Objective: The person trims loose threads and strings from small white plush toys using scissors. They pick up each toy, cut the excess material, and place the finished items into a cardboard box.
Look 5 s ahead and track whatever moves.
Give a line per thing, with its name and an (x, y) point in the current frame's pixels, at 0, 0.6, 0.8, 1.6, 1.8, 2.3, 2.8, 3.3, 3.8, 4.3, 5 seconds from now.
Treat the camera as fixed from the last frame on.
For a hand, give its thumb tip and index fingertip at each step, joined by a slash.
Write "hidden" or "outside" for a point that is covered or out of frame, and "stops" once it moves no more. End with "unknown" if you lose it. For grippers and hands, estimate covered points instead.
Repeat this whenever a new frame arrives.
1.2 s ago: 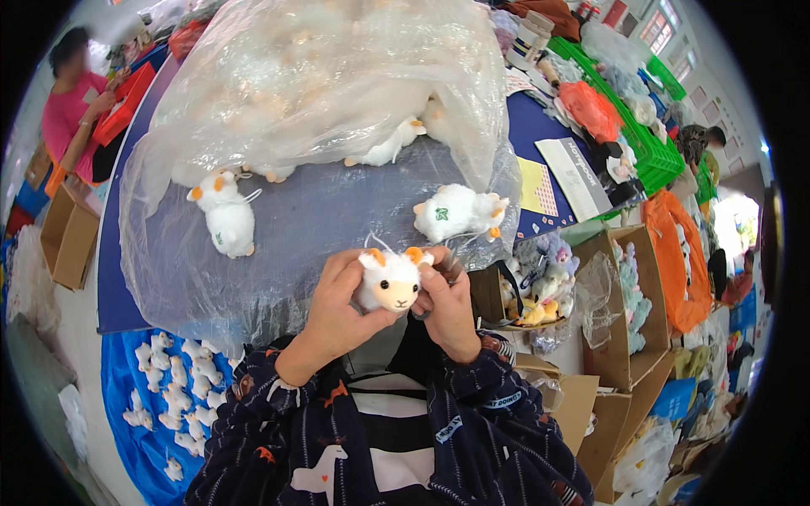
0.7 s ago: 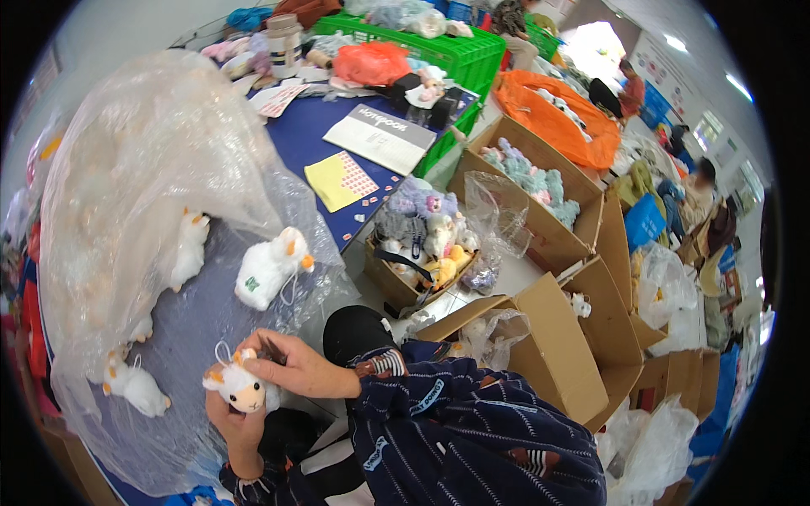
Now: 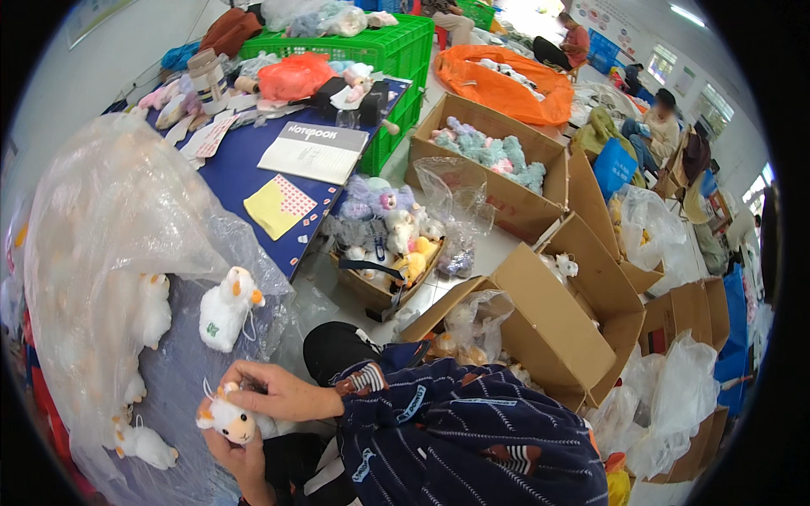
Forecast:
white plush sheep toy: (232, 415) (232, 393) (218, 395) (211, 399) (199, 399) (201, 400) (202, 401) (205, 392) hidden hidden hidden
white plush sheep toy: (229, 309) (229, 309) (229, 309) (229, 309) (229, 309) (229, 309) (229, 309) (229, 309) (229, 309) (242, 298) (223, 397)
small dark thread scissors: (251, 383) (251, 355) (253, 383) (237, 382) (247, 387) (252, 401) (251, 380) (265, 389) (256, 426) (265, 274) (234, 365)
left hand: (252, 429)/(216, 403) (270, 422)/(223, 393) (253, 421)/(208, 396) (224, 415)/(221, 394) (201, 417)/(207, 394) (204, 416)/(210, 394) (208, 420)/(211, 398) (225, 415)/(212, 392) outside outside (241, 414)/(207, 398)
right hand: (231, 398)/(228, 394) (234, 371)/(226, 360) (239, 402)/(226, 382) (229, 404)/(218, 392) (234, 402)/(215, 391) (241, 414)/(226, 404) (242, 407)/(236, 398) (252, 402)/(252, 397) (247, 438)/(244, 434) (249, 283)/(246, 261) (225, 377)/(226, 381)

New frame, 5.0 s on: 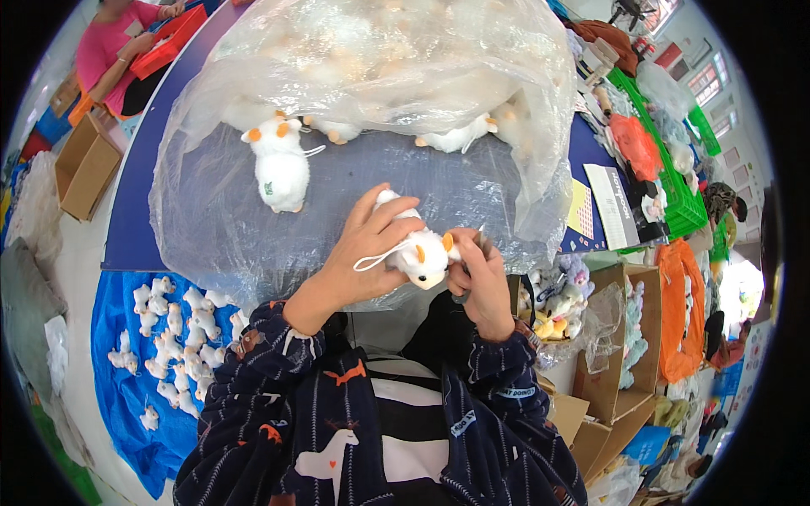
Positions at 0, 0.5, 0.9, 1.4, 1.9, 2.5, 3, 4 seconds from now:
white plush sheep toy: (413, 240) (406, 238) (399, 229) (395, 229) (383, 198) (384, 209) (389, 222) (389, 225)
small dark thread scissors: (477, 247) (475, 236) (466, 221) (445, 225) (423, 257) (429, 267) (427, 221) (423, 227)
left hand: (409, 268)/(420, 229) (402, 266)/(405, 225) (396, 253)/(392, 212) (393, 241)/(388, 208) (370, 201)/(379, 179) (370, 217)/(361, 174) (383, 225)/(380, 192) (387, 229)/(387, 197)
right hand: (459, 242)/(445, 240) (443, 226)/(437, 226) (431, 218)/(426, 208) (412, 223)/(410, 206) (401, 249)/(410, 228) (402, 260)/(412, 247) (421, 235)/(431, 202) (410, 232)/(415, 205)

